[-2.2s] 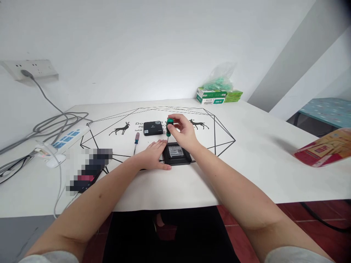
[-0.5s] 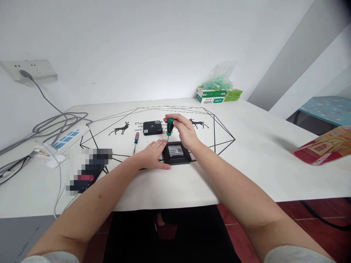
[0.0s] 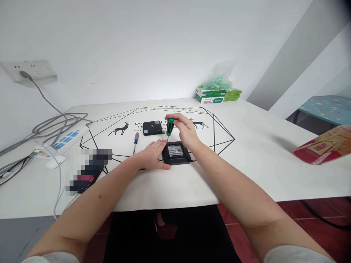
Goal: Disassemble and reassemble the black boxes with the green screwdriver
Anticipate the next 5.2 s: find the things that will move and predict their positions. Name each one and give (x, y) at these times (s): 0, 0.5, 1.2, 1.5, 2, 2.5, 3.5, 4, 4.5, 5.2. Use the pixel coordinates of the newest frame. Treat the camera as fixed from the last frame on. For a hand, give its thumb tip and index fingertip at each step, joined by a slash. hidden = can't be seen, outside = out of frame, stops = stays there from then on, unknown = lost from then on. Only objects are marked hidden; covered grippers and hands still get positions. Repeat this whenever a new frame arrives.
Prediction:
right hand: (172, 119)/(166, 117) (170, 121)/(166, 117) (166, 123)/(166, 118) stops

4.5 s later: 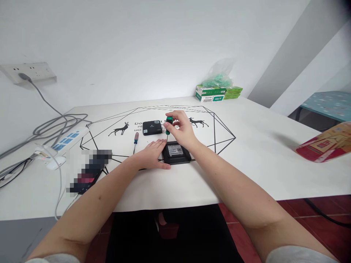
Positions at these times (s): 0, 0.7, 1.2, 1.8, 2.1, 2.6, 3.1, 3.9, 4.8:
left hand: (172, 168)/(168, 140) (172, 168)/(167, 141) (172, 168)/(167, 141) (172, 168)/(168, 141) (172, 168)/(167, 141) (172, 168)/(167, 141) (172, 168)/(168, 141) (172, 168)/(167, 141) (171, 157)/(166, 139)
right hand: (165, 123)/(165, 116) (166, 124)/(165, 115) (165, 124)/(165, 116) (168, 123)/(169, 113) (169, 122)/(170, 112) (167, 124)/(168, 116) (169, 122)/(170, 114) (164, 127)/(165, 116) (171, 121)/(174, 110)

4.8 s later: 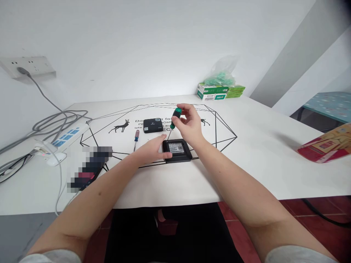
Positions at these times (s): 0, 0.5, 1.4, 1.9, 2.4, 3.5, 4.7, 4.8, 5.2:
green-handled screwdriver: (174, 122) (175, 121) (175, 122) (176, 126) (170, 130) (167, 134) stops
left hand: (172, 155)/(167, 137) (155, 138)/(157, 141) (145, 136)/(149, 141) (166, 154)/(168, 140) (171, 161)/(170, 139) (171, 159)/(168, 139) stops
right hand: (173, 118)/(176, 107) (175, 115)/(180, 105) (175, 116)/(178, 107) (174, 118)/(176, 109) (167, 126)/(168, 117) (162, 126)/(165, 123) (170, 127)/(162, 123) (171, 126)/(162, 123) (160, 129)/(168, 122)

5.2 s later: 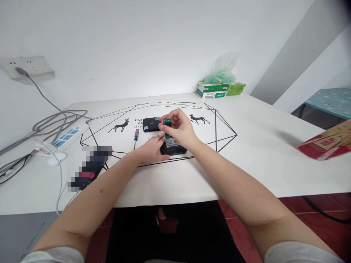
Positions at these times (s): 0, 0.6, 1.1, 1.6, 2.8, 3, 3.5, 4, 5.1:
right hand: (159, 127)/(167, 120) (169, 123)/(159, 123) (160, 128)/(166, 120) (170, 122)/(162, 122) (162, 127)/(162, 118) (163, 127)/(163, 119) (165, 124)/(166, 117) (163, 127)/(163, 120) (162, 128)/(163, 121)

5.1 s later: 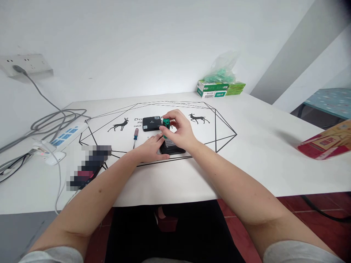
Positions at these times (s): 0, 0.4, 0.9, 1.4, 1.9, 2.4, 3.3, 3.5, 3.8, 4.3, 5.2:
right hand: (162, 127)/(163, 120) (162, 127)/(163, 121) (164, 124)/(165, 118) (163, 129)/(162, 121) (163, 127)/(163, 120) (162, 128)/(162, 118) (159, 129)/(160, 119) (161, 127)/(162, 115) (162, 125)/(165, 114) (161, 128)/(162, 120) (166, 120)/(170, 112)

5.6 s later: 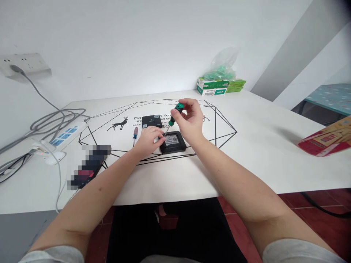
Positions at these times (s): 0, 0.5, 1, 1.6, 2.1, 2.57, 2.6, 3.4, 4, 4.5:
green-handled screwdriver: (173, 119) (182, 114) hidden hidden (197, 127) stops
open black box with white label: (173, 142) (173, 142) (173, 142) (172, 142) (165, 141) stops
small blue and red screwdriver: (135, 136) hidden hidden (138, 128) (140, 125) (140, 125) (141, 125) (138, 126) (141, 128) (144, 131)
left hand: (164, 139)/(163, 141) (146, 134)/(149, 137) (139, 133)/(140, 131) (134, 120)/(133, 119) (136, 116)/(129, 118) (138, 116)/(129, 118) (139, 116)/(130, 118) (145, 125)/(129, 115) (148, 127)/(135, 118) (151, 132)/(139, 121)
right hand: (172, 110)/(178, 103) (180, 103)/(187, 99) unknown

